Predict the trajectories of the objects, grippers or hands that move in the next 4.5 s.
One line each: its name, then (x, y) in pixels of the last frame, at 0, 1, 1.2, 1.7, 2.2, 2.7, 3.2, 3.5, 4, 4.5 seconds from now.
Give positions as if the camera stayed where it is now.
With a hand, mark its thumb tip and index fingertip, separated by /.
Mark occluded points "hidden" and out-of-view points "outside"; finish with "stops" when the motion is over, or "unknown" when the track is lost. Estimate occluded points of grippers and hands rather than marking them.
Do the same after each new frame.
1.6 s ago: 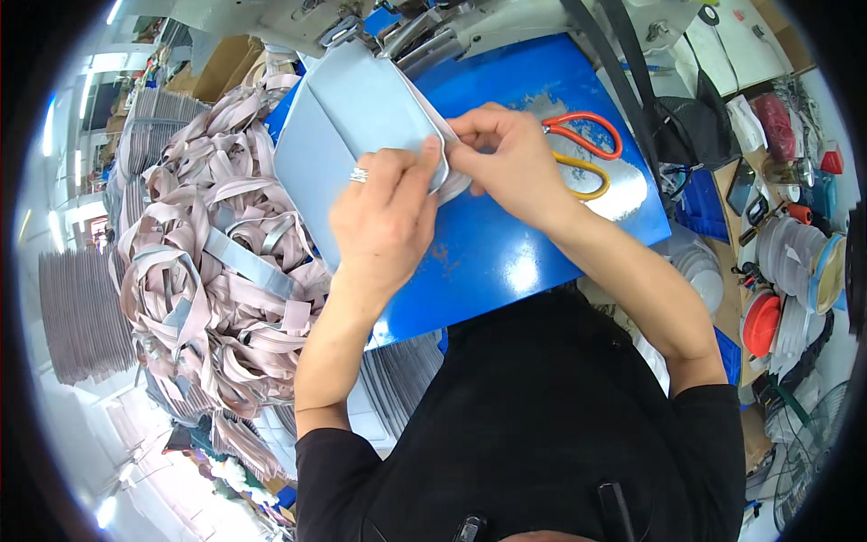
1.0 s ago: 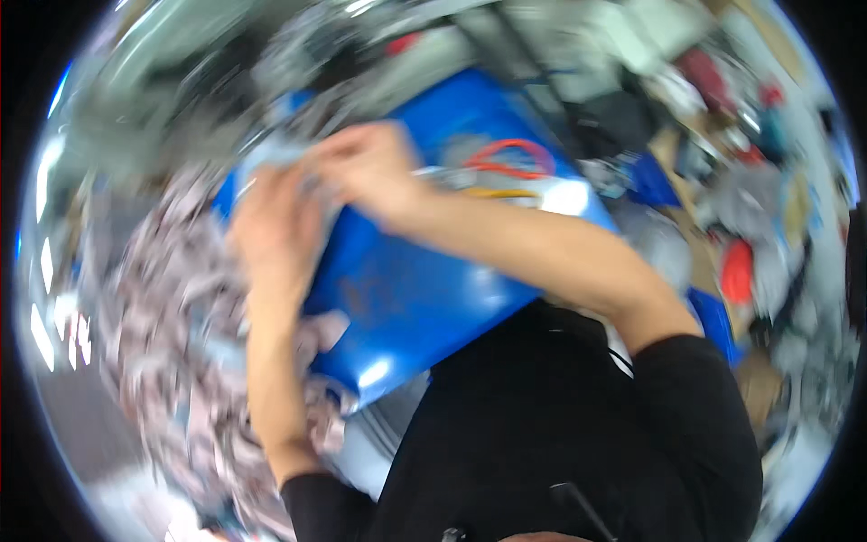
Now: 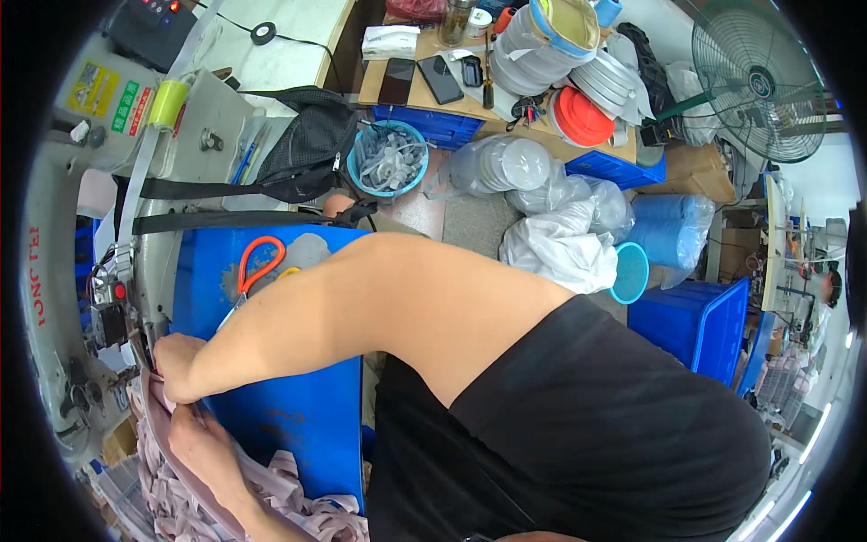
light blue and pink fabric pouch: (160, 427) (184, 441) (194, 417) (193, 436) (215, 438) (203, 444) (215, 419) (205, 430) (168, 432) (169, 414)
left hand: (197, 414)/(189, 400) (174, 455)/(152, 418) (166, 445)/(158, 395) (160, 442)/(152, 400) (172, 425)/(153, 393) (185, 383)/(168, 375) (290, 401)/(249, 390) (261, 409)/(241, 395) (193, 400)/(176, 384) (189, 450)/(158, 406)
right hand: (183, 384)/(176, 382) (179, 397)/(169, 391) (181, 372)/(172, 363) (173, 373)/(168, 368) (166, 370)/(164, 367) (180, 369)/(173, 362) (265, 370)/(247, 366) (246, 378)/(235, 380) (184, 377)/(178, 375) (166, 380)/(168, 366)

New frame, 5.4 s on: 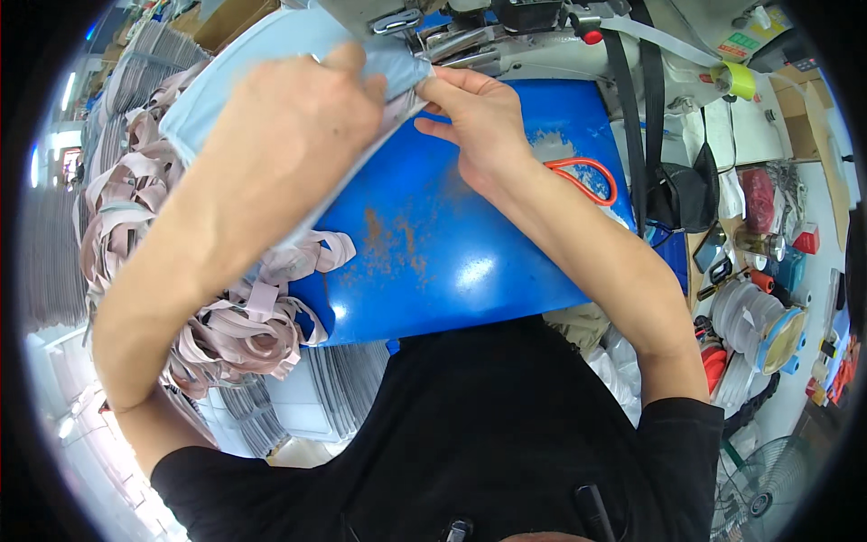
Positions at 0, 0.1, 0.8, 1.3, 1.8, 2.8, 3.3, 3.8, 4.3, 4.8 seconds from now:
light blue and pink fabric pouch: (278, 115) (269, 118) (336, 141) (366, 157) (312, 123) (306, 112) (271, 122) (284, 178) (339, 197) (384, 183)
left hand: (331, 115)/(369, 79) (349, 125)/(375, 86) (421, 117)/(419, 94) (424, 203)/(446, 176) (409, 132)/(431, 110) (345, 120)/(406, 87) (356, 91)/(400, 65) (401, 107)/(400, 81) (425, 106)/(425, 88) (320, 162)/(284, 140)
right hand: (419, 82)/(416, 78) (417, 82)/(415, 78) (424, 97)/(418, 88) (467, 183)/(451, 161) (431, 114)/(415, 95) (425, 114)/(422, 95) (414, 80)/(416, 84) (420, 81)/(419, 81) (430, 82)/(426, 80) (430, 144)/(445, 118)

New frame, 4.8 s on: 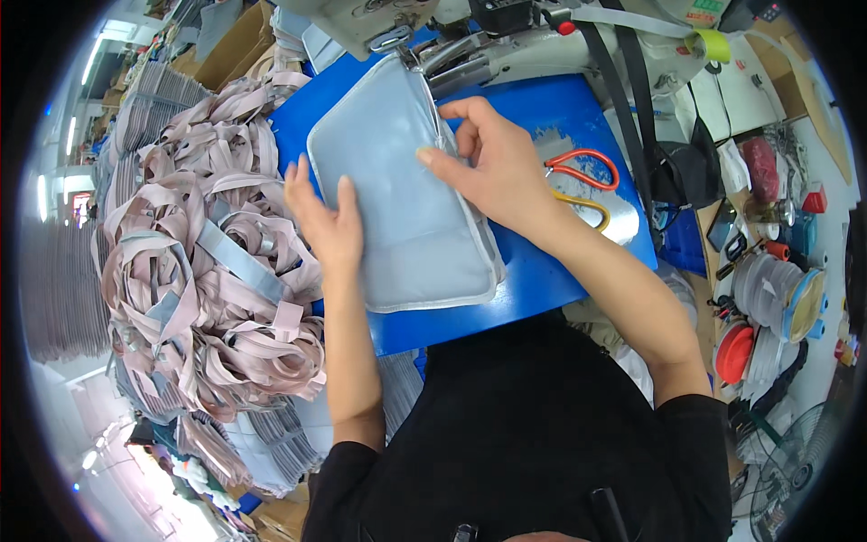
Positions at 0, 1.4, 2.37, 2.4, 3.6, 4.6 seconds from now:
light blue and pink fabric pouch: (400, 192) (376, 190) (334, 133) (336, 128) (342, 174) (323, 96)
scissors with red and yellow handles: (564, 180) (564, 180) (564, 180) (564, 180) (532, 193) (502, 179)
left hand: (337, 179)/(300, 160) (309, 223)/(284, 189) (277, 160)/(270, 139) (275, 159)/(270, 138) (331, 238)/(313, 215) (290, 122)/(273, 109)
right hand: (438, 150)/(450, 125) (491, 106)/(485, 109) (574, 75)/(559, 48) (623, 57)/(611, 27) (597, 196)/(585, 146) (508, 202)/(523, 162)

